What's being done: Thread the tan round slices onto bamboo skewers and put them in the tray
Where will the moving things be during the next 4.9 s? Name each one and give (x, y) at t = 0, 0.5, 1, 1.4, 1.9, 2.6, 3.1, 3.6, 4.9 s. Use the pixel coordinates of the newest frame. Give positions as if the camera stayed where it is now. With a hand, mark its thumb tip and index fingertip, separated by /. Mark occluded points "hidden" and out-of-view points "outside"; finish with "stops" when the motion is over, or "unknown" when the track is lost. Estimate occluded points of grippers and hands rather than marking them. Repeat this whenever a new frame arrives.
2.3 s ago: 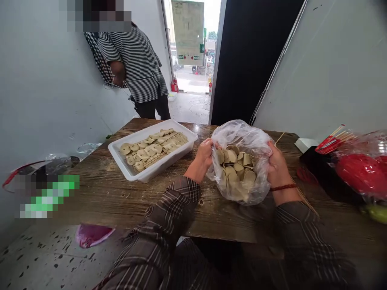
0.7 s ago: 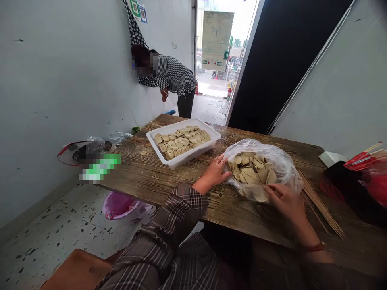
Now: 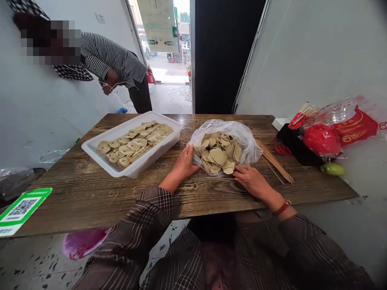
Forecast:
clear plastic bag of tan slices: (223, 148) (219, 142) stops
bamboo skewer: hidden hidden (232, 126) (215, 121) (213, 125) (220, 119) (222, 120) (226, 119) (242, 113)
left hand: (200, 167)/(193, 146) (185, 154)/(187, 144) (209, 152)/(211, 143) (208, 155)/(210, 145) (208, 157)/(210, 145) (207, 155)/(213, 146) (208, 153)/(211, 153) (201, 148)/(203, 142) (200, 143)/(197, 142)
right hand: (235, 179)/(229, 175) (233, 174)/(225, 167) (235, 140)/(226, 141) (215, 137)/(213, 140) (216, 142)/(213, 146) (220, 137)/(215, 136) (222, 135)/(217, 135) (226, 135)/(221, 134) (237, 128)/(233, 132)

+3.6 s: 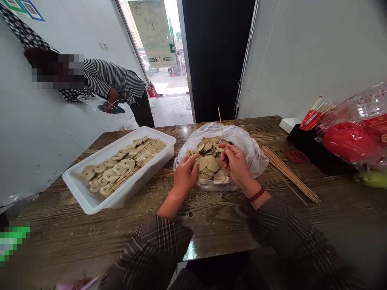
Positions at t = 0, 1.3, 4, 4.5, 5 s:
bamboo skewer: (223, 129) (240, 121) hidden (208, 166) (201, 164)
left hand: (197, 164)/(200, 157) (195, 159)/(192, 158) unknown
right hand: (225, 147)/(219, 147) (236, 140)/(233, 144) unknown

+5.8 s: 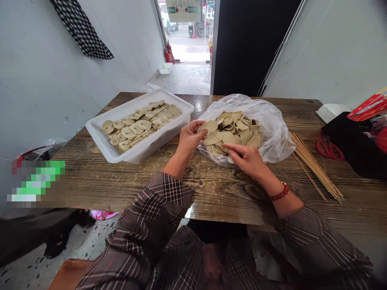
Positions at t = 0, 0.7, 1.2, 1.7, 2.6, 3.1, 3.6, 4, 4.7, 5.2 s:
bamboo skewer: (218, 139) (217, 138) (218, 139) (219, 139) (218, 139) (218, 138) (221, 138) (222, 139) (224, 137) (231, 132)
tan round slice: (209, 127) (210, 128) (212, 128) (211, 128) (213, 130) (215, 131) (222, 137) (225, 136) (229, 138) (231, 140)
left hand: (209, 132)/(208, 125) (207, 132)/(209, 127) (212, 134)/(214, 129) (210, 132)/(208, 126) (213, 132)/(210, 130) (213, 134)/(213, 130) (222, 141)/(218, 125) (225, 135)/(223, 139) (225, 136)/(224, 141) (212, 140)/(209, 138)
right hand: (230, 151)/(222, 146) (230, 152)/(222, 147) (229, 152)/(221, 147) (230, 151)/(223, 146) (230, 152)/(222, 146) (229, 151)/(222, 146) (230, 150)/(223, 147) (230, 148)/(228, 151) (233, 145)/(233, 150) (242, 139)/(241, 144)

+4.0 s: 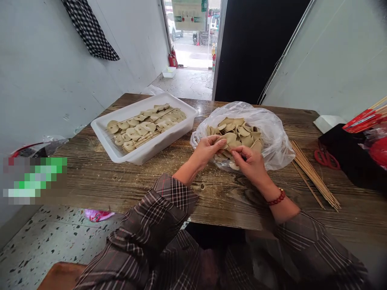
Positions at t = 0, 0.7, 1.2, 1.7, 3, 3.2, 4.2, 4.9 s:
bamboo skewer: (224, 143) (227, 141) (234, 137) (233, 138) (221, 147) stops
tan round slice: (228, 141) (231, 143) (233, 144) (232, 144) (222, 153) stops
tan round slice: hidden hidden hidden (216, 138) (208, 131) (210, 130) (210, 134) (214, 133)
left hand: (228, 140)/(225, 144) (228, 141)/(226, 145) (214, 145)/(211, 142) (213, 141)/(212, 141) (207, 130)/(206, 129) (209, 132)/(208, 130) (210, 132)/(206, 131) (212, 135)/(210, 133)
right hand: (232, 152)/(230, 155) (236, 150)/(235, 154) (244, 145)/(242, 149) (241, 146)/(240, 151) (232, 157)/(230, 161) stops

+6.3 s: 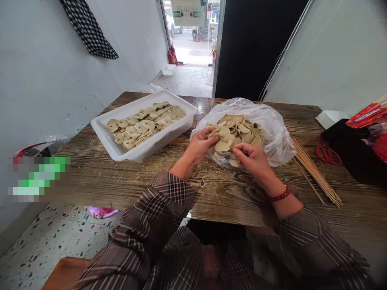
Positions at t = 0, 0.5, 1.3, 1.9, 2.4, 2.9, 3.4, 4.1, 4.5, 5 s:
bamboo skewer: (222, 140) (221, 140) (220, 138) (246, 125) (244, 122) (244, 124) (241, 125) (225, 140) stops
tan round slice: (223, 146) (221, 146) (219, 144) (242, 131) (240, 130) (240, 131) (239, 133) (227, 147) (227, 150) (226, 151)
tan round slice: (222, 133) (222, 132) (221, 130) (248, 120) (247, 119) (246, 120) (245, 121) (228, 135) (228, 137) (227, 139)
tan round slice: hidden hidden hidden hidden hidden (229, 138) (222, 135) (205, 125) stops
left hand: (224, 138)/(219, 131) (223, 133)/(223, 133) (223, 133)/(223, 134) (216, 127)/(217, 128) (219, 143)/(224, 135) (226, 136)/(230, 137) (216, 135)/(218, 137) (206, 127)/(205, 126) (203, 128)/(203, 124) (203, 128)/(202, 123)
right hand: (232, 150)/(230, 154) (231, 151)/(228, 154) (231, 150)/(229, 153) (249, 139)/(246, 142) (249, 137)/(245, 141) (248, 138)/(244, 141) (248, 139)/(244, 143) (238, 151)/(236, 154) (238, 152)/(236, 156) (237, 153)/(235, 157)

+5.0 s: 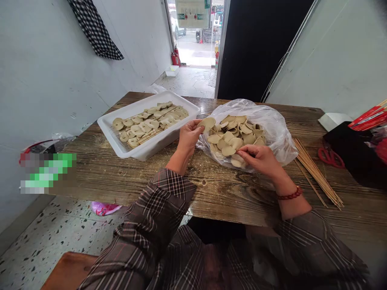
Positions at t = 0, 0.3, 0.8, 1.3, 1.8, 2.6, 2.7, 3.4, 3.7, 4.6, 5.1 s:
tan round slice: (207, 125) (209, 125) (210, 126) (210, 126) (209, 127) (212, 129) (212, 129) (213, 129) (213, 128) (219, 130) (219, 129)
left hand: (206, 128)/(205, 123) (207, 128)/(207, 125) (210, 129)/(210, 127) (209, 130)/(207, 126) (208, 127)/(205, 126) (210, 129)/(209, 129) (210, 129)/(209, 128) (212, 127)/(210, 126) (214, 127)/(213, 130) (221, 132)/(219, 133) (220, 131)/(219, 130)

